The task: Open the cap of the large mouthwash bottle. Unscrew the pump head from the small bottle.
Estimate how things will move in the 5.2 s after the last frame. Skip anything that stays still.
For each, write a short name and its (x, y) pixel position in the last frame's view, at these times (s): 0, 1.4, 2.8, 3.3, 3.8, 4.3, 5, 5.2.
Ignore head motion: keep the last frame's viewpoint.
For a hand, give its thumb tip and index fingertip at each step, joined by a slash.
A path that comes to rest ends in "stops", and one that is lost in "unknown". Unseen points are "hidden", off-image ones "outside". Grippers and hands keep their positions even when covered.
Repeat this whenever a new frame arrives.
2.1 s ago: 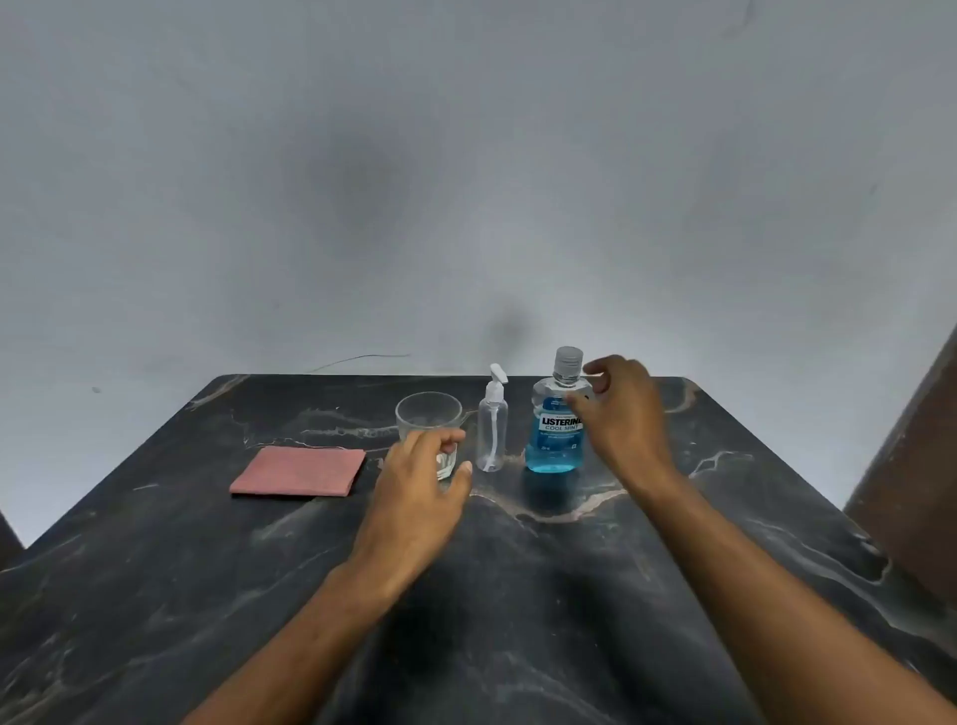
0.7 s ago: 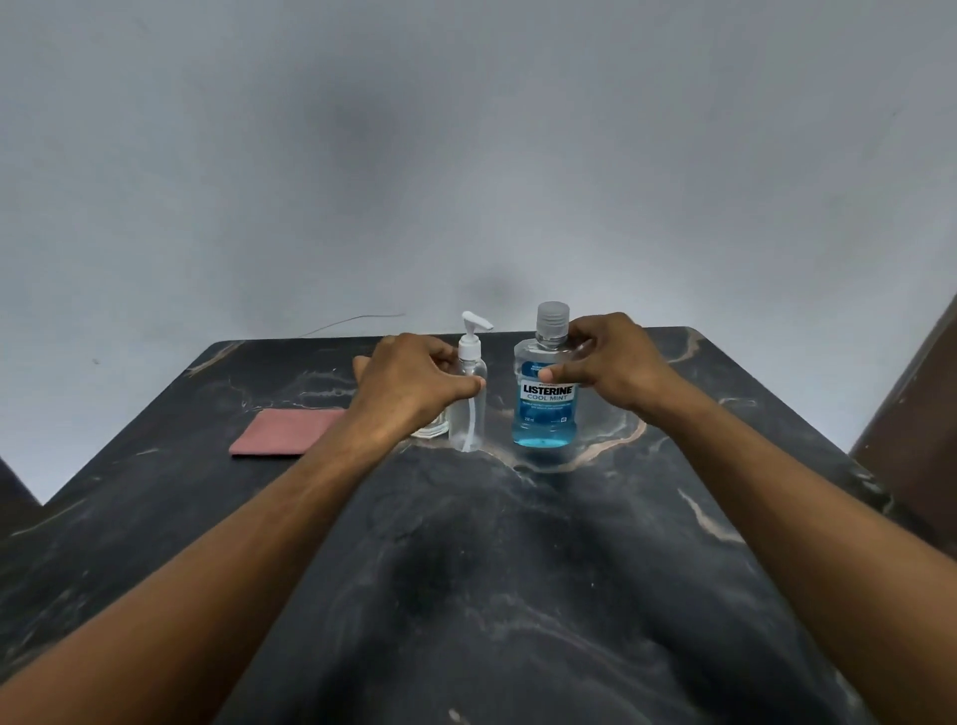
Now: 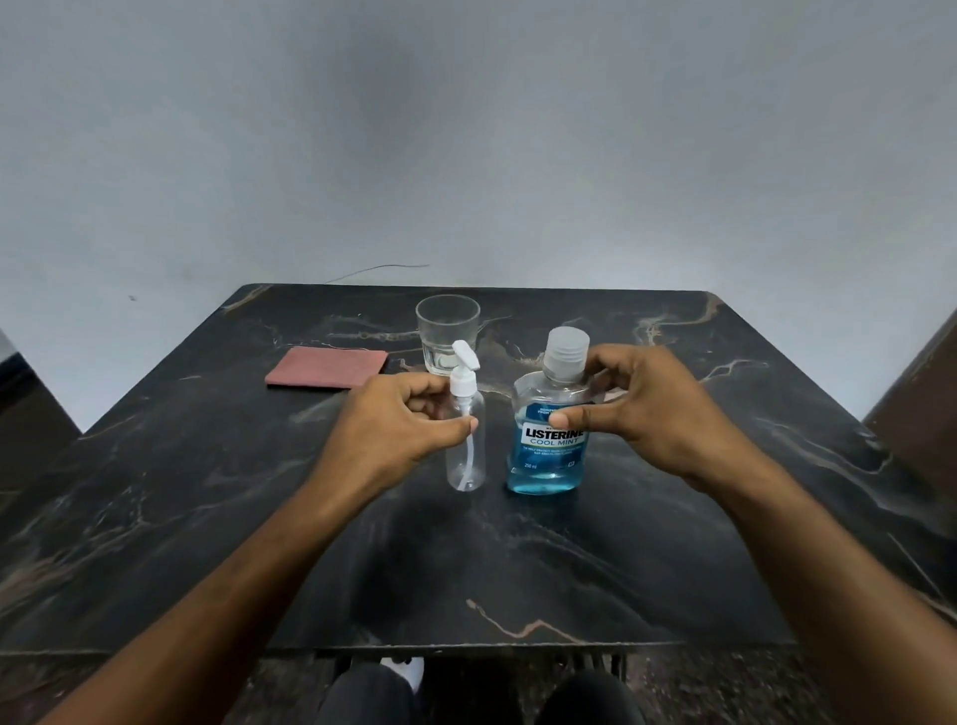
translucent mouthwash cap: (565, 351) (564, 355) (563, 345) (566, 341) (634, 324) (644, 457) (637, 476) (637, 476)
white pump head with dip tube: (464, 380) (450, 393) stops
left hand: (474, 424)/(464, 390) (460, 443)/(418, 382) (590, 413)/(537, 358) (589, 414)/(536, 357) (581, 419)/(519, 343) (571, 421)/(531, 357) (483, 444)/(456, 421) (468, 440)/(422, 402)
right hand: (554, 419)/(553, 370) (567, 330)/(589, 278) (526, 349)/(554, 325) (536, 350)/(532, 332) (614, 342)/(636, 304) (625, 468)/(638, 449) (595, 398)/(610, 386) (522, 386)/(533, 377)

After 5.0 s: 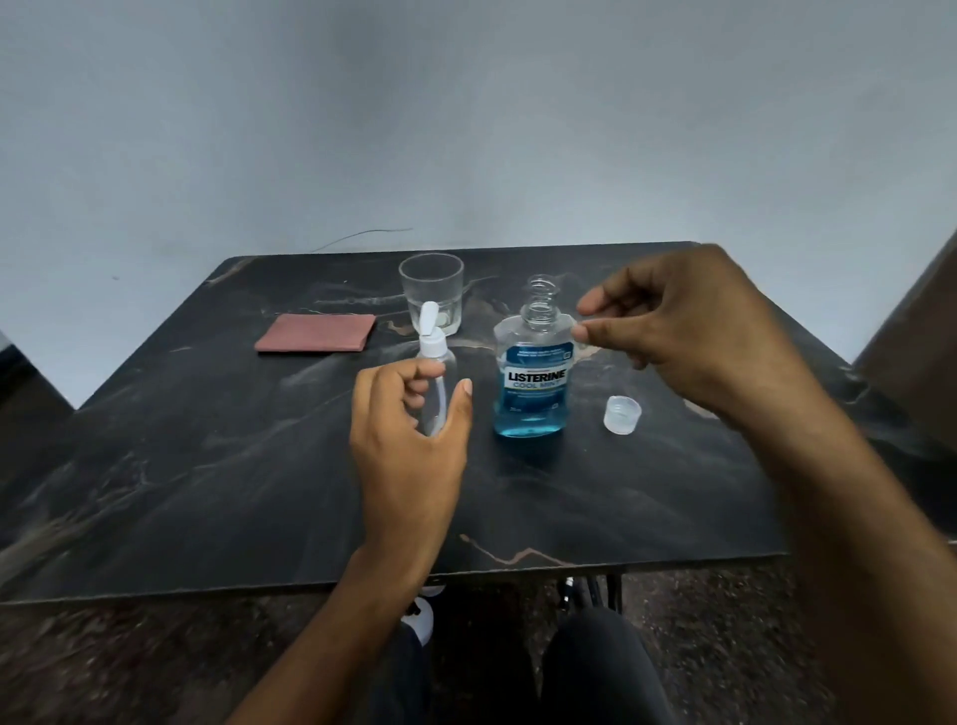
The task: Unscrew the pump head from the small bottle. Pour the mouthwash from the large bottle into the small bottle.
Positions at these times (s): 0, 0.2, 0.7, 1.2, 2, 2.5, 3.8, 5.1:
small clear plastic bottle: (437, 398) (434, 395) (430, 394) (403, 393) (390, 383) (393, 387) (315, 409) (443, 387)
white pump head with dip tube: (432, 341) (431, 342) (431, 342) (402, 331) (383, 320) (388, 321) (271, 398) (301, 401)
left hand: (466, 386)/(439, 365) (452, 385)/(405, 350) (449, 365)/(423, 342) (421, 371)/(417, 363) (411, 371)/(398, 352) (416, 373)/(402, 350) (338, 406)/(312, 366) (460, 384)/(434, 336)
right hand: (570, 332)/(584, 320) (497, 322)/(507, 312) (424, 352)/(445, 345) (389, 337)/(420, 356) (362, 336)/(383, 316) (366, 341)/(392, 311) (307, 398)/(316, 398) (511, 377)/(557, 289)

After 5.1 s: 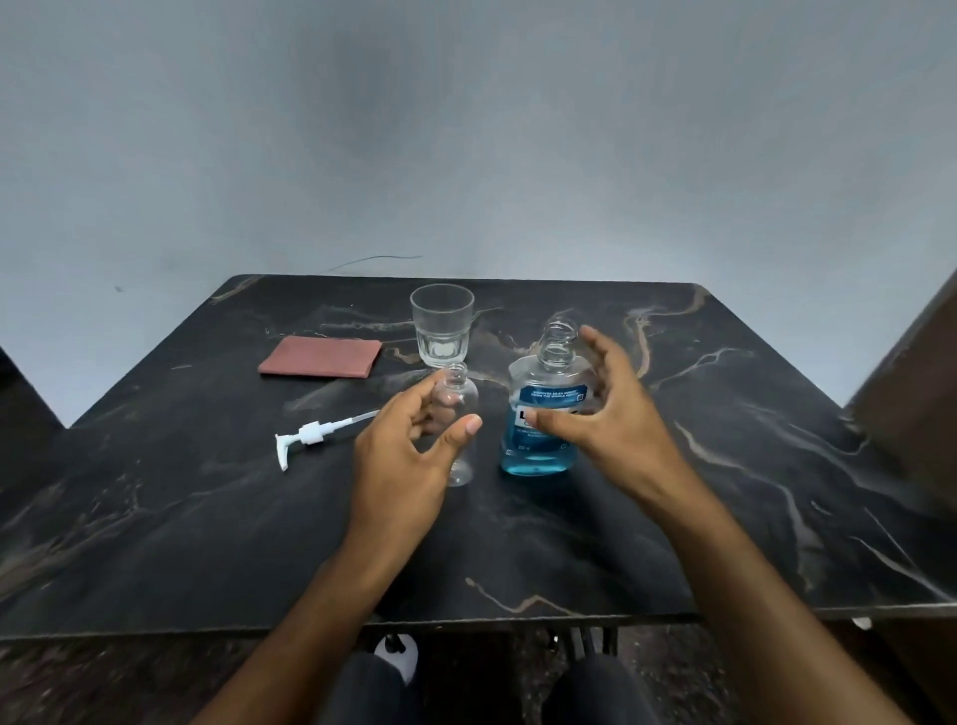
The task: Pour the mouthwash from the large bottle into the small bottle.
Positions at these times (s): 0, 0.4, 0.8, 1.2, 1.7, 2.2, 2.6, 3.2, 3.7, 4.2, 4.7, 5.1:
large Listerine mouthwash bottle: (546, 411) (546, 410) (554, 402) (573, 377) (574, 379) (581, 374) (583, 371) (584, 371) (587, 365) (593, 361) stops
small clear plastic bottle: (456, 423) (460, 422) (463, 414) (474, 409) stops
left hand: (474, 422)/(449, 371) (481, 424)/(454, 372) (485, 420)/(455, 365) (498, 420)/(466, 365) (502, 422)/(465, 365) (508, 423)/(469, 366) stops
right hand: (525, 417)/(573, 331) (519, 425)/(531, 381) (520, 420)/(547, 373) (546, 401)/(571, 346) (551, 405)/(567, 350) (562, 404)/(573, 348) (564, 401)/(573, 346) (568, 399)/(574, 347) (574, 393)/(575, 349) (586, 387)/(578, 344) stops

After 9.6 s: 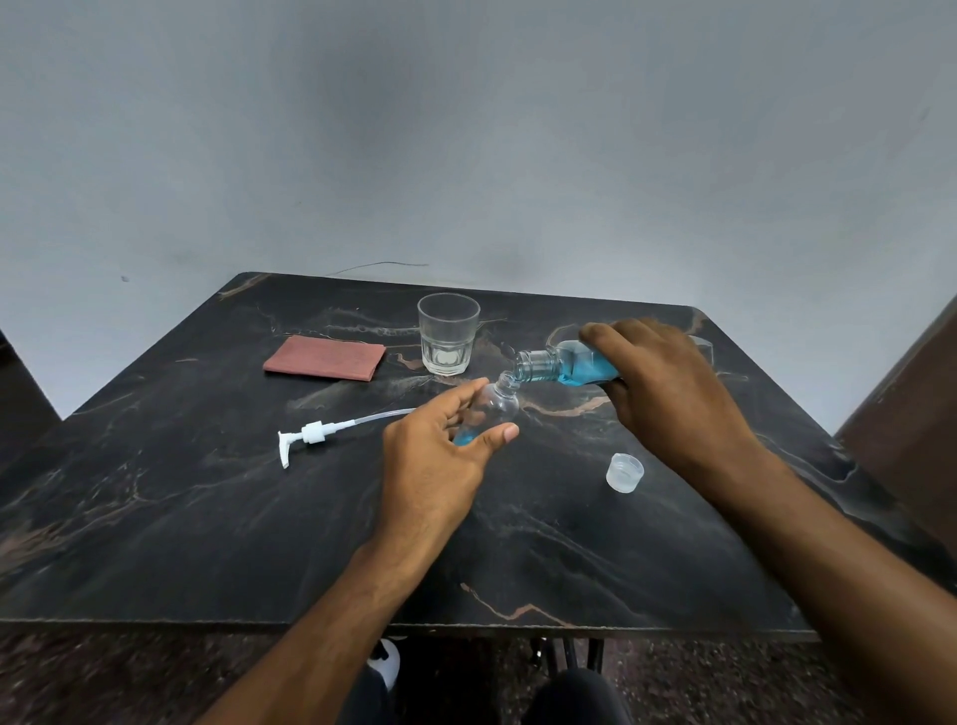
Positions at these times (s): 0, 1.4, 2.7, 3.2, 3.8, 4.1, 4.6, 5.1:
right hand: (598, 387)/(588, 342) (604, 378)/(589, 337) (607, 371)/(591, 333) stops

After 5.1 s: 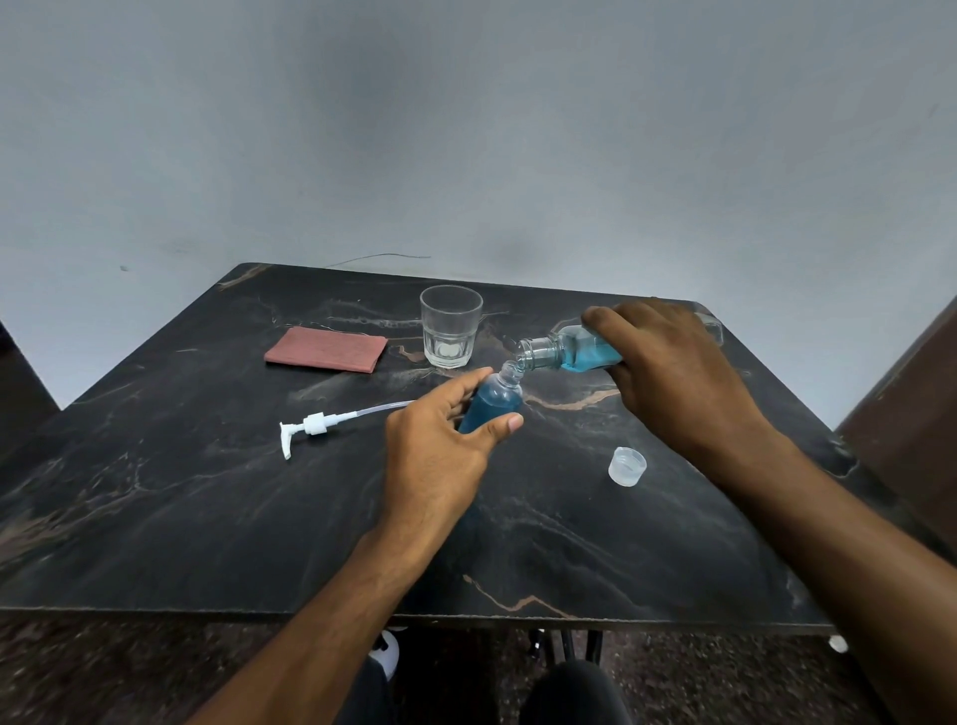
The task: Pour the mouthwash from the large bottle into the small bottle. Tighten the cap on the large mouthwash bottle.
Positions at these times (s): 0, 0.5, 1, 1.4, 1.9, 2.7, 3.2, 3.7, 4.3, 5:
large Listerine mouthwash bottle: (610, 342) (609, 343) (587, 352) (576, 365) (573, 398) (557, 408) (558, 411) (560, 413) (560, 413) (569, 413)
translucent mouthwash cap: (627, 466) (627, 466) (627, 466) (627, 466) hidden hidden hidden hidden (629, 466) (643, 329)
small clear plastic bottle: (487, 410) (490, 408) (491, 405) (484, 405) (469, 409) (463, 419) (460, 423) (468, 423) stops
left hand: (518, 420)/(483, 364) (518, 417)/(483, 361) (515, 401)/(485, 351) (510, 401)/(475, 350) (489, 404)/(463, 362) (471, 419)/(455, 374) (468, 424)/(450, 377) (474, 448)/(438, 377) (555, 418)/(531, 344) (585, 389)/(556, 338)
right hand: (611, 359)/(594, 323) (609, 362)/(594, 327) (572, 376)/(579, 330) (557, 392)/(567, 334) (536, 396)/(571, 361) (535, 420)/(551, 377) (537, 440)/(559, 383) (547, 468)/(602, 358) (611, 483)/(634, 472) (616, 350)/(630, 301)

